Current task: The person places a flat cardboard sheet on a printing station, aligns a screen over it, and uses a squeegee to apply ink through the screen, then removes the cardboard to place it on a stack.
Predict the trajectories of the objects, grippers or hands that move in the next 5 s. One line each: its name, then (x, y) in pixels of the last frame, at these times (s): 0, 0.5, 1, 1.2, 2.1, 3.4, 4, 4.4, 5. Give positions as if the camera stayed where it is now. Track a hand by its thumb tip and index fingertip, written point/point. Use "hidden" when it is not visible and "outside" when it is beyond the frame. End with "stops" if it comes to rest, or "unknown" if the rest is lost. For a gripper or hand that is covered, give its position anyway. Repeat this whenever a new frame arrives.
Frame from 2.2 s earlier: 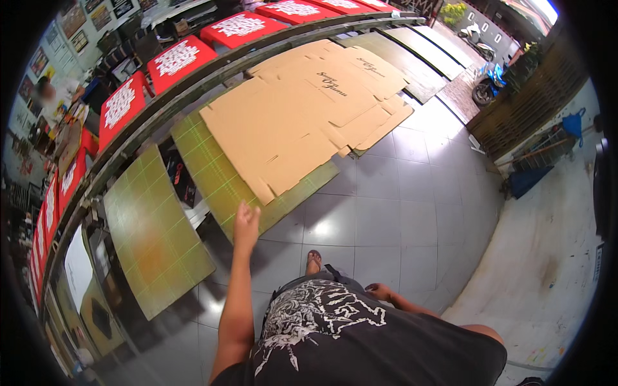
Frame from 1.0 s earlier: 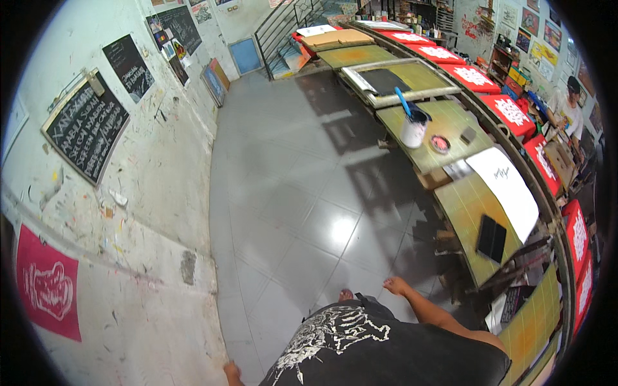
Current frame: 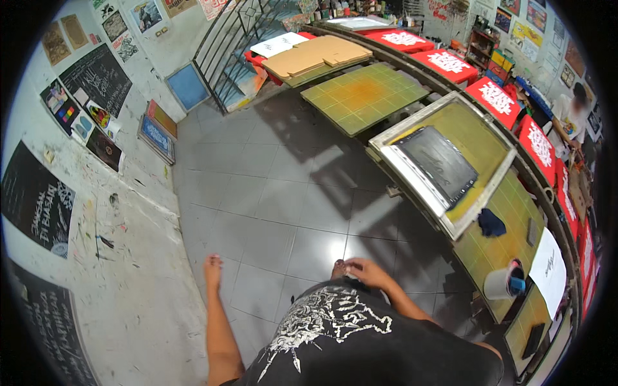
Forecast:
flat brown cardboard box sheet: (317, 55) (317, 55) (317, 55) (317, 55) (309, 59) (347, 100) (351, 99) stops
left hand: (217, 260)/(218, 259) (252, 268)/(250, 272) (251, 87)/(248, 86) (260, 72)/(256, 69) (273, 61)/(270, 63) (300, 102)/(297, 101) (303, 102)/(299, 101) (303, 100)/(302, 98) (303, 98)/(303, 94)
right hand: (346, 271)/(344, 264) (301, 141)/(299, 141) (310, 88)/(310, 91) (309, 75)/(309, 79) (299, 69)/(306, 72) (322, 138)/(342, 144) (317, 137)/(346, 139) (319, 136)/(341, 137) (321, 135)/(341, 136)

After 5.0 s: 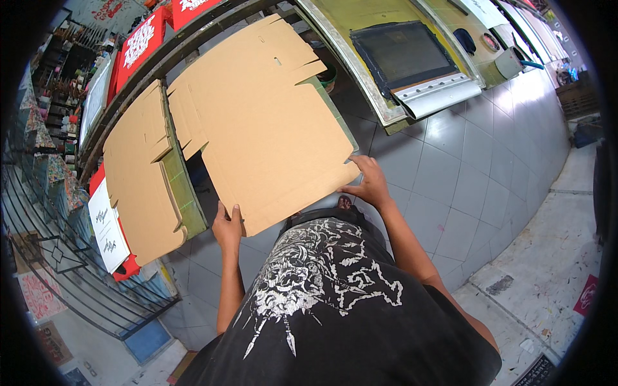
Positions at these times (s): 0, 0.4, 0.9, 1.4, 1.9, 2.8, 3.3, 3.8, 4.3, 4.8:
left hand: (236, 206)/(220, 203) (237, 206)/(220, 201) (237, 205)/(219, 199) (236, 203)/(219, 197) (236, 203)/(220, 198) (253, 233)/(226, 212) (253, 234)/(234, 214) (251, 234)/(232, 212) stops

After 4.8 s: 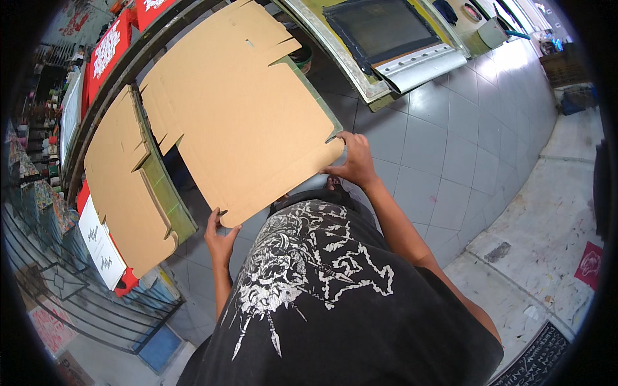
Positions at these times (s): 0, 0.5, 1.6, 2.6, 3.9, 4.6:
flat brown cardboard box sheet: (238, 108) (236, 108) (235, 109) (237, 106) (219, 103) (219, 103)
metal printing screen with yellow mesh: (370, 19) (370, 19) (370, 19) (370, 19) (370, 10) (369, 5)
left hand: (239, 227)/(218, 209) (236, 227)/(217, 209) (237, 227)/(216, 209) (241, 227)/(213, 208) (332, 68)/(330, 76) (309, 90)/(315, 94)
right hand: (323, 172)/(338, 137) (322, 173)/(337, 138) (321, 173)/(337, 138) (326, 170)/(340, 135) (457, 36)/(451, 43) (476, 47)/(467, 57)

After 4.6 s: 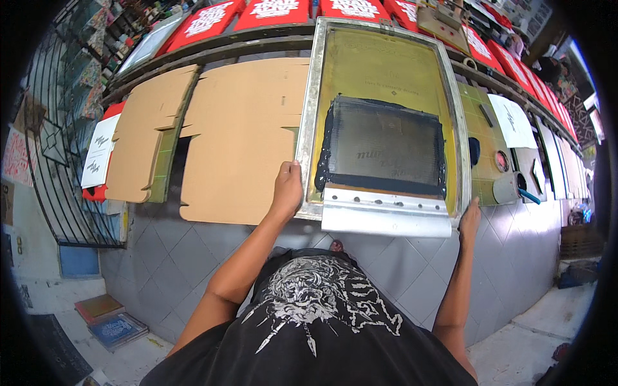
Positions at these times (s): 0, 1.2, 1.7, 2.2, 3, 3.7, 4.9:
metal printing screen with yellow mesh: (384, 118) (242, 135) (245, 133) (250, 133) (253, 134) (248, 133) (239, 140)
aluminium-handled squeegee: (386, 213) (386, 213) (386, 213) (386, 213) (228, 214) (232, 205) (220, 191)
left hand: (293, 163)/(300, 168) (171, 180)/(181, 181) (175, 177)/(184, 182) (184, 179)/(189, 181) (177, 198)/(184, 195) (178, 198)/(182, 193) (188, 196)/(189, 184)
right hand: (475, 197)/(464, 203) (334, 192)/(334, 204) (333, 189)/(331, 201) (332, 187)/(330, 198) (268, 236)/(265, 213) (269, 216)/(262, 199) (261, 198)/(264, 179)

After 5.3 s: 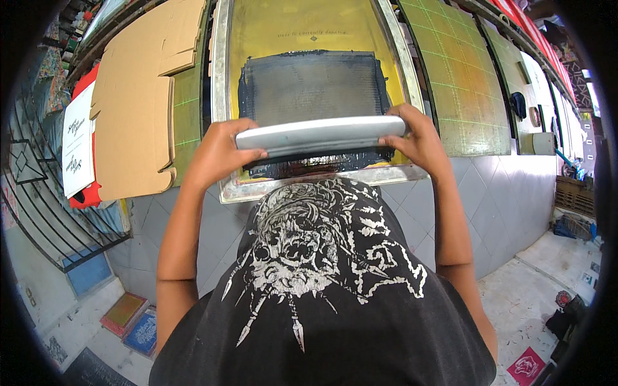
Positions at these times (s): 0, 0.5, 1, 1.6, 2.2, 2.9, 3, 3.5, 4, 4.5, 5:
metal printing screen with yellow mesh: (313, 69) (313, 69) (313, 69) (313, 69) (313, 69) (313, 69) (313, 69) (313, 73) (335, 64) (457, 69) (448, 62)
aluminium-handled squeegee: (320, 136) (317, 107) (317, 62) (317, 64) (328, 159) (325, 173) (325, 173) (490, 152) stops
left hand: (261, 156)/(255, 140) (260, 119)/(255, 100) (259, 74)/(257, 59) (259, 75)/(265, 62) (261, 175)/(270, 154) (278, 201)/(275, 177) (284, 205)/(274, 177) (219, 154)/(227, 157) (219, 166)/(227, 165) (415, 126)/(408, 135) (421, 115)/(414, 125)
right hand: (384, 143)/(391, 118) (376, 109)/(381, 82) (378, 67)/(378, 46) (378, 70)/(373, 54) (392, 162)/(390, 145) (379, 187)/(385, 166) (376, 191)/(385, 166) (428, 136)/(419, 143) (458, 147)/(445, 151) (516, 152)/(508, 151) (509, 133)/(501, 135)

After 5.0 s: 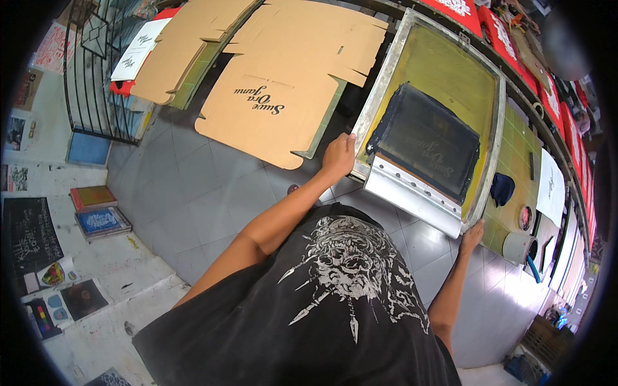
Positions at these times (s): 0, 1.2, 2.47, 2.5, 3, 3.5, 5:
flat brown cardboard box sheet: (288, 69) (288, 69) (296, 66) (296, 64) (297, 65) (313, 59) (534, 87)
metal printing screen with yellow mesh: (436, 118) (464, 134) (464, 134) (464, 134) (464, 134) (464, 134) hidden
left hand: (352, 135)/(348, 145) (211, 94)/(213, 93) (246, 51)/(258, 51) (244, 49)/(257, 50) (214, 60)/(228, 51) (242, 56)/(258, 58) (487, 52)/(492, 57)
right hand: (480, 218)/(473, 219) (333, 213)/(329, 211) (256, 157)/(268, 153) (255, 157)/(267, 152) (261, 221)/(273, 210) (262, 185)/(281, 182) (501, 296)/(500, 295)

